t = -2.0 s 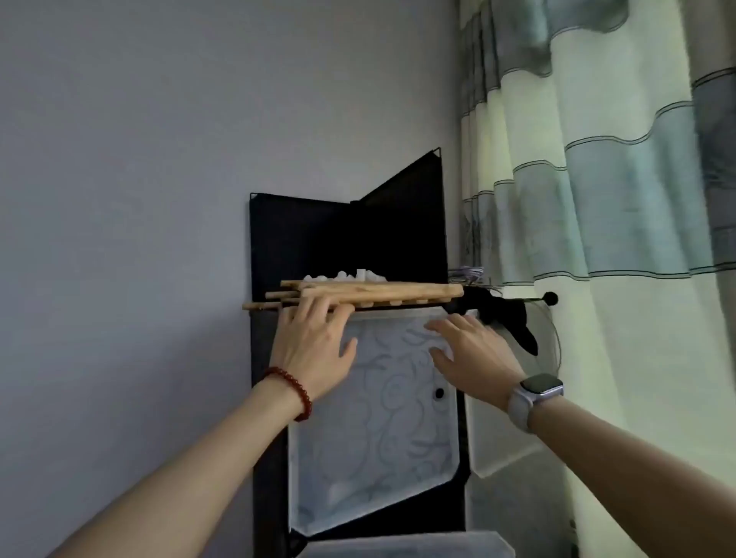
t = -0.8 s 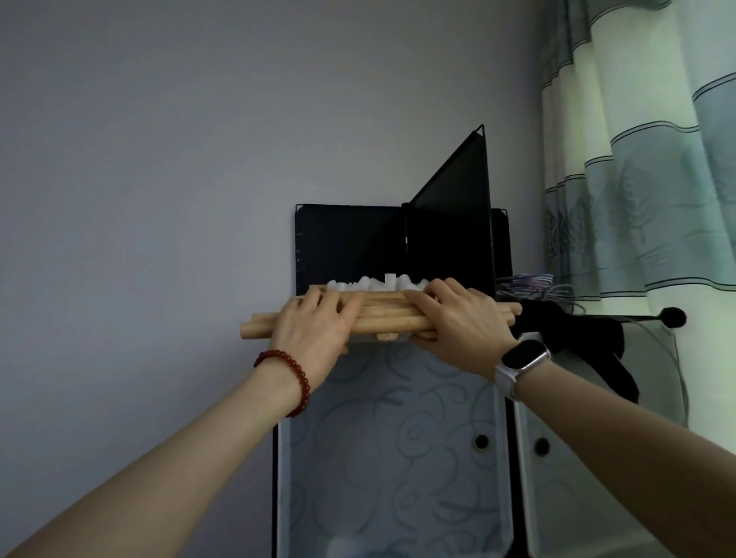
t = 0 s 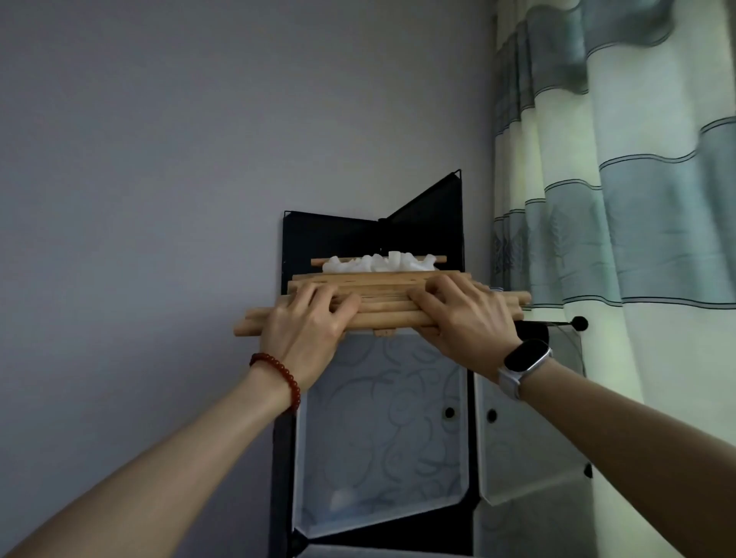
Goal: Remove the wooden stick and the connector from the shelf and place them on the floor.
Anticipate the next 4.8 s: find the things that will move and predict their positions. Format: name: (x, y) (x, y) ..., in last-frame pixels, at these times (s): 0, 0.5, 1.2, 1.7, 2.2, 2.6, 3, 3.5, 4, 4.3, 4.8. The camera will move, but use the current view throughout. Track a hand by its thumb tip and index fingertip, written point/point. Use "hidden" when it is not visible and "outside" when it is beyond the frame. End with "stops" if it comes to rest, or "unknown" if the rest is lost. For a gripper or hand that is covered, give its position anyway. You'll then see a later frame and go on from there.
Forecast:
slatted wooden shelf panels: (383, 297) (407, 343) hidden hidden hidden hidden hidden hidden hidden hidden hidden
large bundle of wooden sticks: (383, 304) (408, 364) hidden hidden hidden hidden hidden hidden hidden hidden hidden
handful of white plastic connectors: (359, 265) (377, 273) hidden hidden hidden hidden hidden hidden hidden hidden hidden
handful of white plastic connectors: (403, 261) (443, 265) hidden hidden hidden hidden hidden hidden hidden hidden hidden
left hand: (318, 328)/(342, 301) (304, 394)/(337, 343) unknown
right hand: (416, 322)/(417, 293) (479, 393)/(476, 351) unknown

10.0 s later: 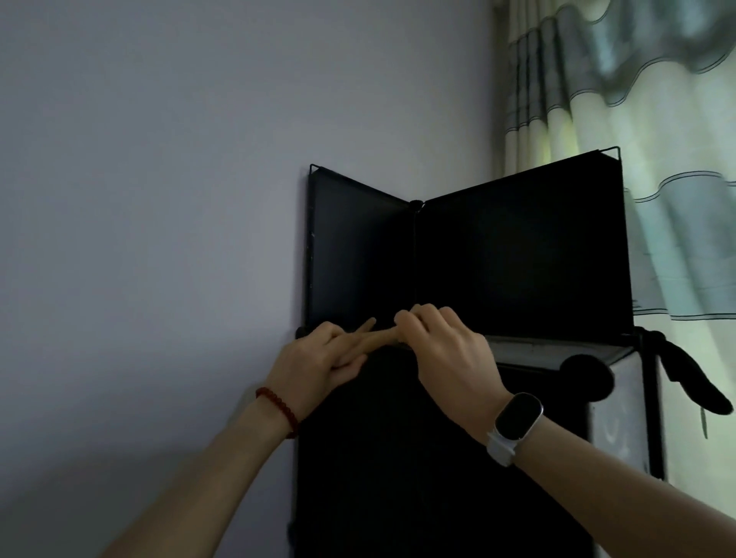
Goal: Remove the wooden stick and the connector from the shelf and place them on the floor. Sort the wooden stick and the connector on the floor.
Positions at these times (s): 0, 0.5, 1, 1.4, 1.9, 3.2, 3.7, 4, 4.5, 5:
small bunch of wooden sticks: (351, 342) (432, 293) outside outside hidden hidden hidden hidden hidden hidden
small bunch of wooden sticks: (389, 338) (464, 297) outside hidden hidden hidden hidden hidden hidden hidden
left hand: (362, 353)/(371, 326) (440, 283)/(433, 282) outside unknown
right hand: (410, 345)/(401, 329) (508, 289)/(490, 267) outside unknown

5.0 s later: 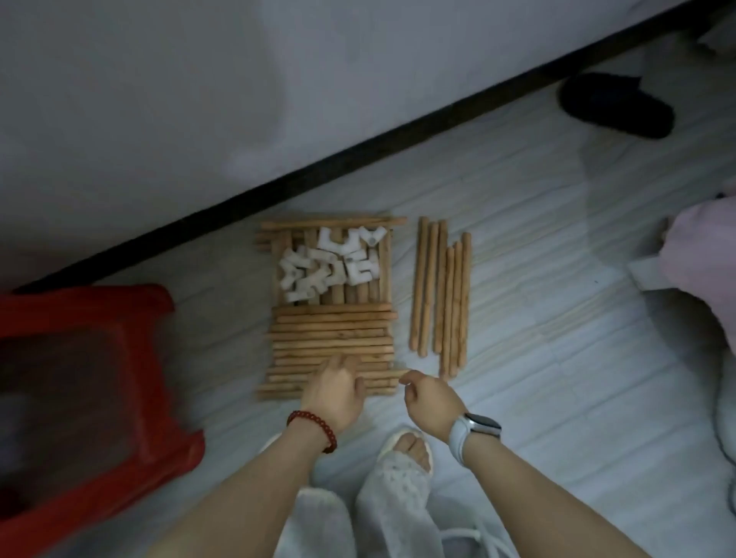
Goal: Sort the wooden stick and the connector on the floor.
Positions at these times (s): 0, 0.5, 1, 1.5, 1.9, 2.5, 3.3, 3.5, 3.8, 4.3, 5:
small wooden mallet: outside outside outside outside (254, 373) (414, 292) (397, 294) (390, 360) stops
large bundle of wooden sticks: (330, 347) (330, 347) (330, 347) (330, 347) (330, 347) (330, 347) (330, 347) (330, 347) (318, 372) (295, 409) (277, 447)
left hand: (359, 371)/(360, 352) outside outside outside (253, 431)/(262, 441) (368, 331)/(358, 308) (351, 336)/(337, 304) (347, 369)/(318, 325) (322, 401)/(298, 361) (290, 419)/(259, 408) (267, 427)/(257, 420)
right hand: (407, 382)/(399, 375) outside outside outside (251, 338)/(253, 344) (417, 303)/(407, 278) (397, 300)/(392, 278) (350, 337)/(341, 297) (344, 358)/(333, 309) (324, 388)/(326, 359) (288, 460)/(273, 416)

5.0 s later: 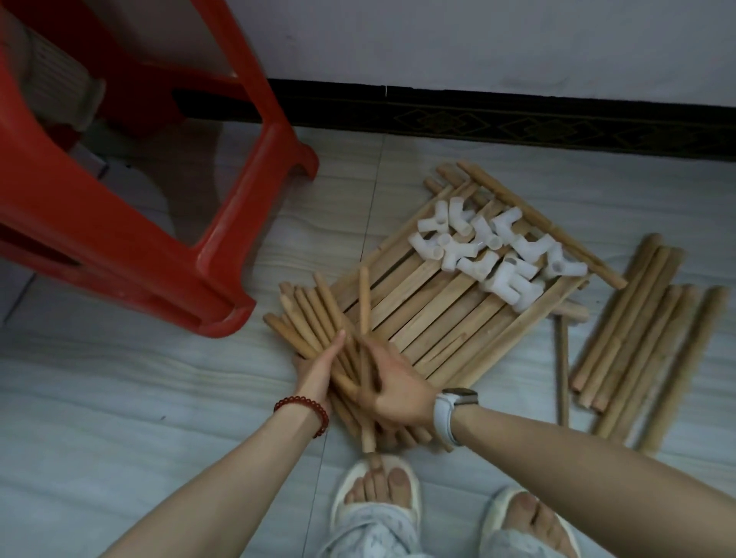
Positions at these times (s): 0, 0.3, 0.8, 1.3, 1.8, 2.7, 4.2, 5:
large bundle of wooden sticks: (343, 362) (342, 367) (284, 393) (270, 385) (282, 344) stops
handful of white plastic connectors: (463, 244) (463, 244) (463, 244) (463, 244) (463, 244) (437, 244) (478, 238) (690, 501)
handful of white plastic connectors: (535, 247) (535, 247) (535, 247) (535, 247) (535, 247) (515, 265) (577, 224) outside
left hand: (351, 328)/(325, 335) (343, 332)/(333, 334) (288, 353)/(276, 358) (267, 378)/(252, 351) (359, 322)/(337, 280) (440, 264)/(451, 233) (481, 250)/(481, 232) (676, 512)/(694, 478)
right hand: (345, 386)/(355, 331) (360, 364)/(358, 332) (299, 409)/(287, 363) (306, 396)/(293, 361) (430, 303)/(428, 281) (485, 285)/(494, 240) (544, 241)/(545, 221) (724, 462)/(734, 433)

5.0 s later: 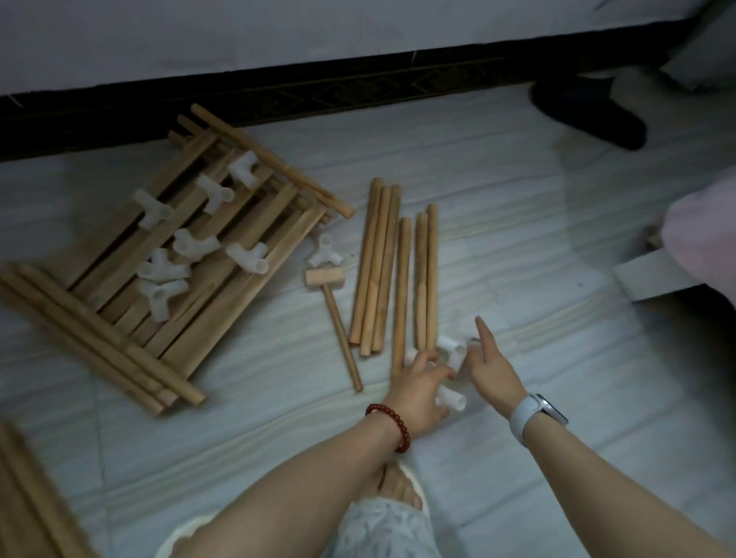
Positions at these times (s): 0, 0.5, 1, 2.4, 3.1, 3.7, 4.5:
handful of white plastic connectors: (446, 394) (450, 431) (450, 431) (450, 431) (450, 431) (450, 431) hidden
handful of white plastic connectors: (458, 350) (465, 358) (452, 334) (452, 334) (452, 334) (452, 334) hidden
handful of white plastic connectors: (167, 274) (167, 274) (167, 274) (232, 310) (474, 390) (441, 410) hidden
white three-way plastic connector: (324, 252) (324, 252) (333, 251) (266, 265) (483, 336) (484, 397) hidden
white three-way plastic connector: (248, 258) (248, 258) (248, 258) (245, 258) (474, 325) (471, 393) hidden
left hand: (448, 404)/(454, 368) (435, 417)/(472, 366) (280, 277)/(253, 236) (237, 333)/(235, 311) (473, 398)/(471, 378) (417, 350)/(423, 347) (168, 236)/(178, 215)
right hand: (468, 344)/(472, 317) (480, 355)/(474, 330) (336, 265)/(341, 235) (259, 266)/(262, 248) (480, 333)/(473, 329) (441, 289)/(433, 287) (219, 194)/(227, 182)

